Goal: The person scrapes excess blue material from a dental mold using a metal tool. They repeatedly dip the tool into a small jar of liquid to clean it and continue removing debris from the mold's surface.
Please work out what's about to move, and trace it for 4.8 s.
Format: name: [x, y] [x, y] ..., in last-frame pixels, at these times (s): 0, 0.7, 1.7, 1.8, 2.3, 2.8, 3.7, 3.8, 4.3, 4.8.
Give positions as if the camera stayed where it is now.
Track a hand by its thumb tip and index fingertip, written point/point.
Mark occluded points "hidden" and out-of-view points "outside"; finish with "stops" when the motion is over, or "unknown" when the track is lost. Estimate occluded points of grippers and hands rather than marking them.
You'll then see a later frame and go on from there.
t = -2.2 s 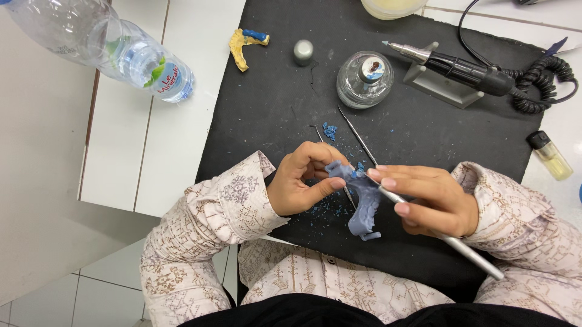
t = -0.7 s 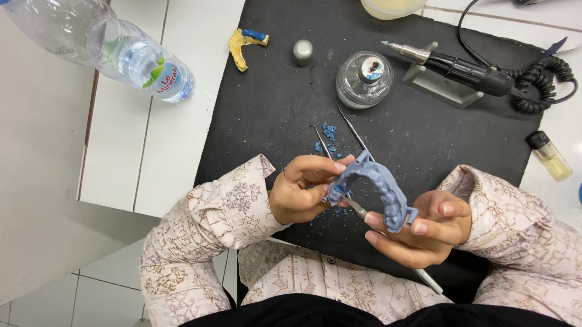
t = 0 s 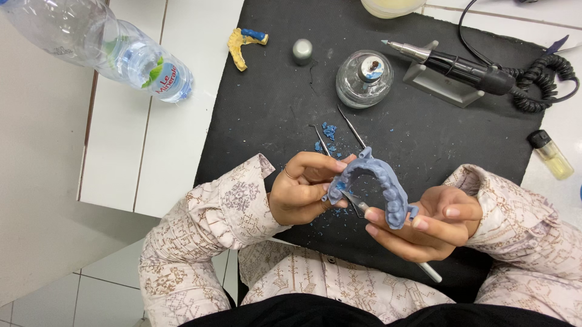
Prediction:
silver craft knife: [393, 238] [393, 238] [398, 251] [395, 250] [410, 250] [426, 248] [427, 250] [427, 250] [412, 250] [419, 246]
left hand: [345, 203]/[333, 198] [344, 203]/[332, 200] [322, 190]/[298, 205] [322, 190]/[296, 204] [323, 179]/[300, 198] [326, 184]/[299, 201] [326, 182]/[300, 202] [326, 182]/[299, 201] [330, 184]/[305, 198] [331, 179]/[311, 194]
right hand: [385, 207]/[373, 228] [384, 206]/[372, 229] [386, 240]/[388, 227] [396, 275]/[409, 208] [404, 267]/[413, 201] [395, 234]/[388, 221] [400, 237]/[391, 225] [399, 236]/[390, 224] [413, 280]/[392, 205] [416, 261]/[399, 204]

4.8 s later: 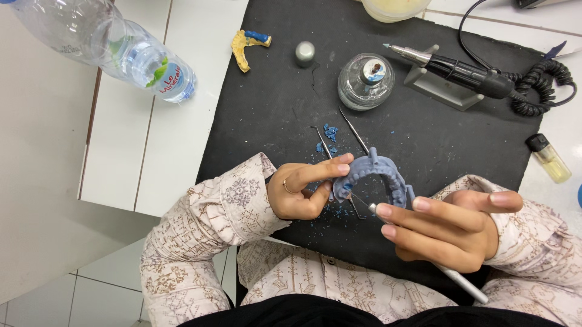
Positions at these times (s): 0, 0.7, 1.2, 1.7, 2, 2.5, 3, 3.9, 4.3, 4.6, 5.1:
blue dental arch model: [375, 171] [368, 174] [369, 180] [371, 181] [371, 182] [368, 171] [369, 164] [350, 135] [359, 145] [360, 152] [358, 151]
silver craft knife: [420, 248] [425, 254] [439, 246] [441, 248] [439, 247] [414, 250] [436, 240] [488, 156] [437, 214] [430, 206] [429, 190]
left hand: [333, 180]/[313, 194] [329, 179]/[314, 199] [336, 186]/[316, 204] [331, 184]/[311, 204] [334, 186]/[312, 204] [333, 179]/[317, 200] [332, 172]/[320, 194] [326, 148]/[329, 158] [333, 157]/[338, 168] [334, 166]/[343, 173] [336, 169]/[341, 168]
right hand: [417, 263]/[400, 206] [409, 257]/[399, 218] [406, 236]/[402, 221] [407, 240]/[403, 225] [405, 234]/[402, 223] [401, 243]/[397, 215] [412, 219]/[410, 216] [459, 153]/[448, 138] [412, 213]/[398, 194] [402, 200]/[399, 187] [401, 190]/[398, 194]

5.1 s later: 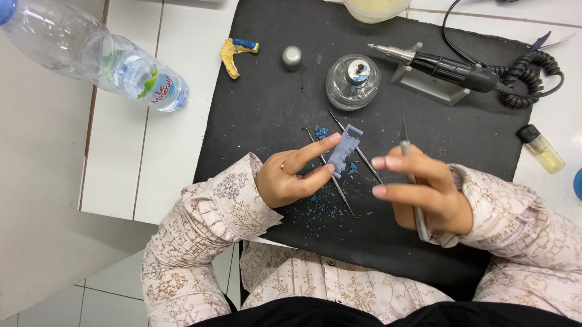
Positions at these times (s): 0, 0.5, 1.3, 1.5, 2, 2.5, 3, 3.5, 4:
blue dental arch model: [344, 151] [341, 164] [349, 160] [345, 156] [334, 163] [340, 158] [339, 163] stops
silver craft knife: [414, 184] [416, 270] [395, 173] [409, 144] [386, 160] [382, 168] [392, 211] [396, 200] [408, 205]
left hand: [325, 170]/[328, 168] [318, 174]/[323, 184] [331, 181]/[327, 193] [329, 170]/[327, 182] [321, 162]/[320, 150] [348, 201]/[332, 133] [340, 191]/[335, 137] stops
right hand: [388, 186]/[383, 191] [404, 281]/[405, 314] [363, 174]/[341, 182] [386, 147]/[364, 143] [357, 168]/[347, 144] [349, 187]/[357, 150] [376, 203]/[376, 195] [375, 194]/[384, 194] [382, 196]/[402, 202]

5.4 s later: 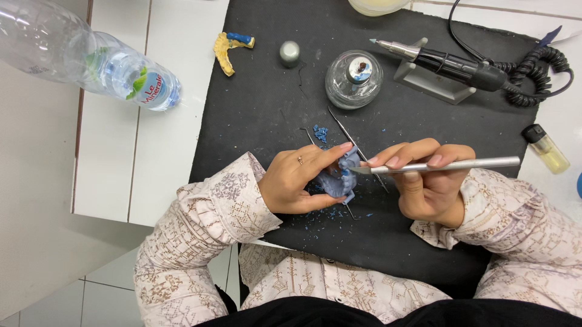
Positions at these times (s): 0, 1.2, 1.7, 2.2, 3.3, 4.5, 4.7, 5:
blue dental arch model: [342, 176] [343, 175] [341, 171] [338, 162] [343, 176] stops
silver craft knife: [435, 166] [410, 227] [410, 220] [435, 183] [431, 159] [422, 142] [422, 141] [431, 147]
left hand: [342, 199]/[348, 142] [342, 209]/[341, 146] [345, 201]/[338, 146] [347, 190]/[332, 130] [351, 206]/[343, 141] [351, 210]/[347, 146] stops
right hand: [405, 172]/[430, 160] [380, 213]/[410, 225] [388, 216]/[410, 219] [413, 175]/[394, 159] [411, 167]/[414, 147] [411, 143]/[407, 138] [413, 141]/[406, 138] [418, 154]/[411, 140]

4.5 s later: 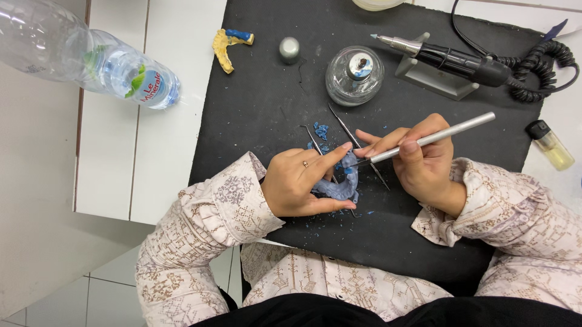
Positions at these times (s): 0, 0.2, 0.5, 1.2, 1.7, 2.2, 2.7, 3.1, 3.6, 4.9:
silver craft knife: [423, 141] [423, 140] [432, 146] [431, 156] [424, 139] [432, 156] [433, 149] [440, 157] [443, 162] [442, 169]
right hand: [411, 141]/[407, 137] [413, 140]/[407, 137] [419, 153]/[412, 139] [410, 161]/[403, 149] [418, 143]/[405, 138] [415, 165]/[399, 151] [420, 159]/[408, 148] [427, 165]/[412, 148] [429, 170]/[416, 152] [428, 177]/[419, 156]

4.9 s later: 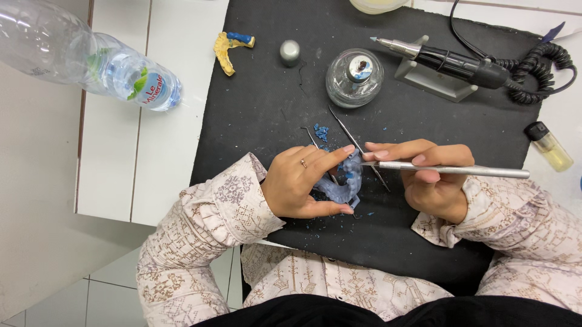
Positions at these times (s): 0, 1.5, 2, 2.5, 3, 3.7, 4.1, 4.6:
blue dental arch model: [346, 182] [328, 164] [327, 158] [328, 158] [334, 156] [340, 157] [340, 163] [340, 165]
silver craft knife: [443, 169] [427, 146] [429, 148] [425, 179] [429, 163] [412, 177] [405, 183] [401, 188]
left hand: [351, 216]/[348, 146] [317, 193]/[331, 127] [313, 183]/[331, 123] [314, 181]/[330, 122] [338, 190]/[328, 120] [321, 151]/[326, 115] [326, 148]/[329, 126] [327, 151]/[330, 128]
right hand: [429, 177]/[419, 157] [413, 155]/[402, 144] [413, 155]/[408, 145] [415, 187]/[394, 170] [411, 165]/[401, 149] [378, 173]/[379, 161] [368, 175]/[374, 164] [366, 178]/[374, 167]

